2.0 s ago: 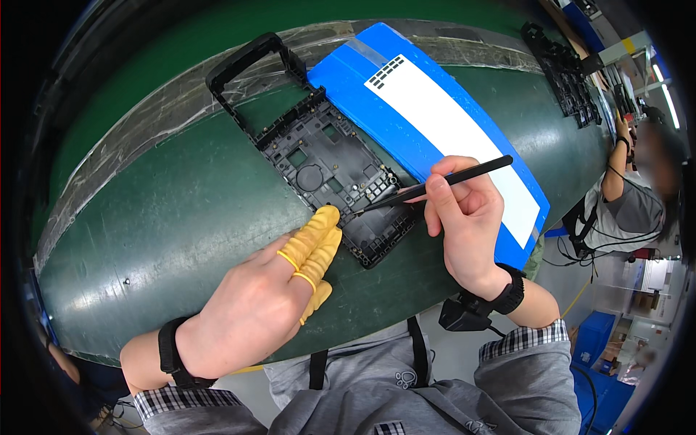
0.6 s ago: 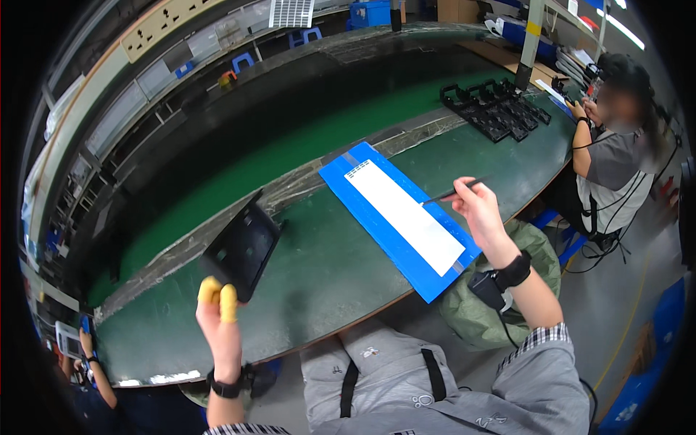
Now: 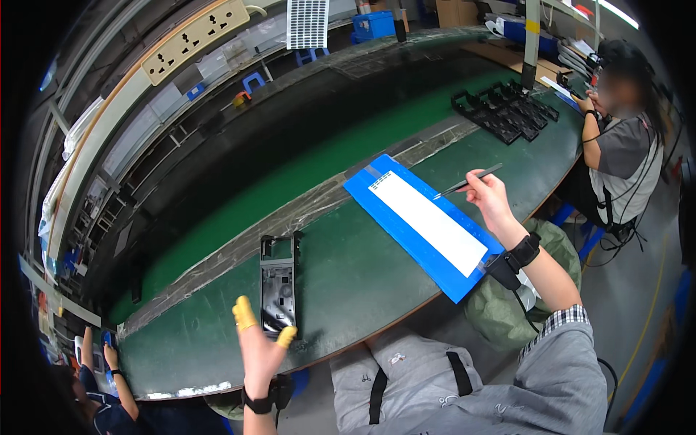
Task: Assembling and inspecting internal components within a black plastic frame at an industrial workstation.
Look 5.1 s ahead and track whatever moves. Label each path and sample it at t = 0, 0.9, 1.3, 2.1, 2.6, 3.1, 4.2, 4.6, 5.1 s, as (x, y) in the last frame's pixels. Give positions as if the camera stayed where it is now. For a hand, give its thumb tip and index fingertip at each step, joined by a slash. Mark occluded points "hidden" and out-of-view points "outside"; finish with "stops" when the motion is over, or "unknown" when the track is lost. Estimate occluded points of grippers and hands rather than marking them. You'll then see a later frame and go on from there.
black tweezers: (465, 183) (503, 189) (498, 188) (426, 159) (405, 177) (403, 175) (354, 221) (351, 240) (353, 239)
black plastic device frame: (280, 285) (223, 215) stops
black plastic device frame: (487, 117) (487, 117) (486, 130) (313, 250) (318, 245) (317, 250) (309, 259) (316, 262) (320, 266)
left hand: (289, 330)/(246, 303) (390, 130)/(394, 114) (475, 138)/(478, 136) (323, 262)/(324, 255) (308, 302)/(297, 255) (307, 301)/(293, 257) (287, 266)/(308, 243) (317, 303)/(316, 284) (329, 324)/(330, 289)
right hand: (472, 174)/(469, 174) (500, 185)/(501, 186) (496, 183)/(497, 186) (429, 151)/(428, 154) (408, 170)/(408, 171) (407, 165)/(407, 166) (351, 223)/(349, 220) (347, 240)/(346, 237) (350, 242)/(349, 237)

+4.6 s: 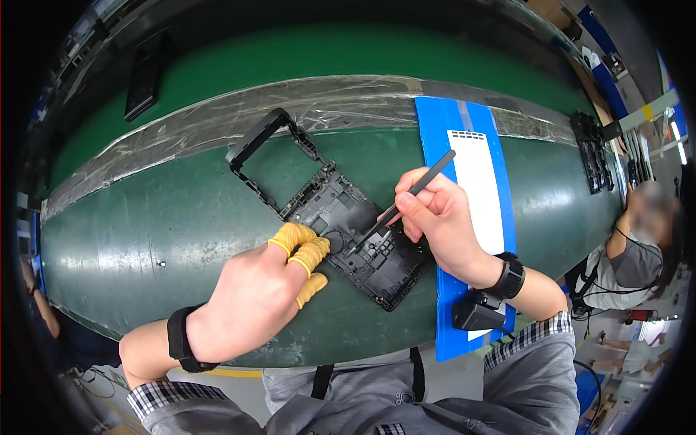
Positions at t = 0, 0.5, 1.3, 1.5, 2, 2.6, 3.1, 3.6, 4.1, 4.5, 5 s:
black tweezers: (407, 200) (413, 203) (413, 205) (413, 206) (414, 207) (418, 207) (408, 208) (407, 208) (418, 200) (440, 174) (526, 143)
black plastic device frame: (335, 215) (330, 215) (331, 215) (330, 215) (329, 214) (327, 219) (327, 213) (325, 212) (329, 214) (335, 212) (355, 219)
left hand: (309, 284)/(320, 253) (315, 315)/(338, 266) (316, 317)/(337, 264) (317, 318)/(336, 266) (317, 314)/(336, 270) (316, 315)/(337, 270) (315, 311)/(336, 264) (314, 310)/(335, 263) (315, 302)/(344, 262) (310, 290)/(351, 256) (302, 280)/(346, 257)
right hand: (401, 197)/(401, 190) (407, 204)/(408, 194) (411, 203)/(413, 192) (411, 202)/(413, 193) (411, 206)/(414, 194) (413, 211)/(415, 197) (408, 206)/(408, 195) (406, 207)/(406, 195) (411, 202)/(414, 190) (456, 159)/(450, 158) (526, 134)/(525, 134)

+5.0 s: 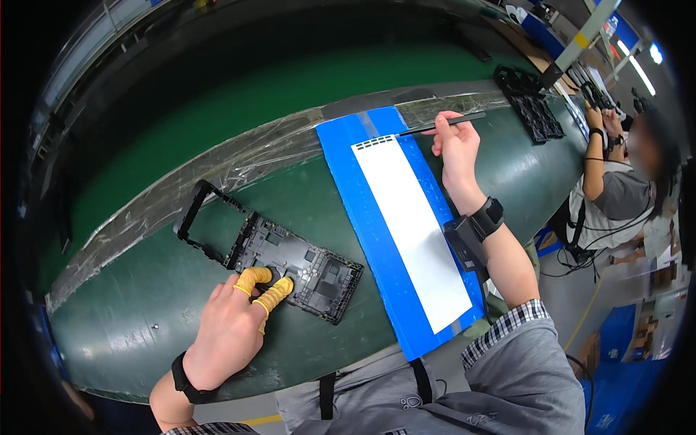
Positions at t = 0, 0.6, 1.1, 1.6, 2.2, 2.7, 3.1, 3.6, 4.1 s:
black tweezers: (440, 125) (436, 128) (368, 212) (357, 244) (353, 247) (353, 245) (353, 244) (361, 217) (514, 257)
left hand: (256, 313)/(284, 286) (264, 308)/(284, 286) (274, 328)/(282, 291) (290, 346)/(294, 301) (288, 347)/(293, 301) (288, 348)/(295, 302) (285, 343)/(295, 295) (277, 328)/(301, 292) (204, 263)/(206, 254)
right hand: (437, 117)/(437, 116) (436, 119)/(433, 119) (373, 198)/(370, 196) (353, 241)/(352, 231) (351, 244)/(351, 233) unknown

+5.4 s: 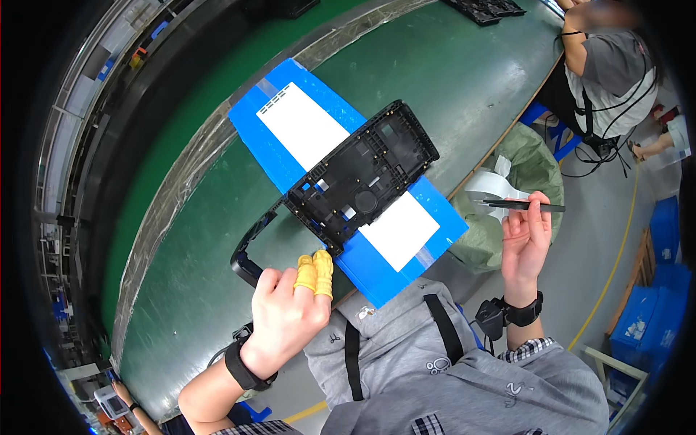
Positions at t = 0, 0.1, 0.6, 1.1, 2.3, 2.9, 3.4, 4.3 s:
black tweezers: (522, 206) (518, 204) (510, 203) (507, 191) (324, 35) (321, 60) (326, 60) (327, 54)
black plastic device frame: (339, 190) (339, 191) (341, 194) (347, 205) (175, 290) (121, 98) (106, 195) (106, 195)
black plastic device frame: hidden hidden hidden hidden (226, 10) (226, 10) (203, 24) (294, 175)
left hand: (307, 297)/(316, 270) (306, 297)/(315, 268) (304, 283)/(311, 253) (299, 305)/(226, 212) (204, 319)/(150, 270) (139, 127)/(114, 135) (189, 80)/(193, 63) (302, 251)/(290, 215)
right hand: (538, 202)/(533, 197) (534, 201)/(529, 195) (529, 198)/(522, 194) (528, 185)/(519, 183) (328, 24)/(329, 28) (313, 56)/(316, 57) (316, 60)/(319, 59) (323, 47)/(324, 47)

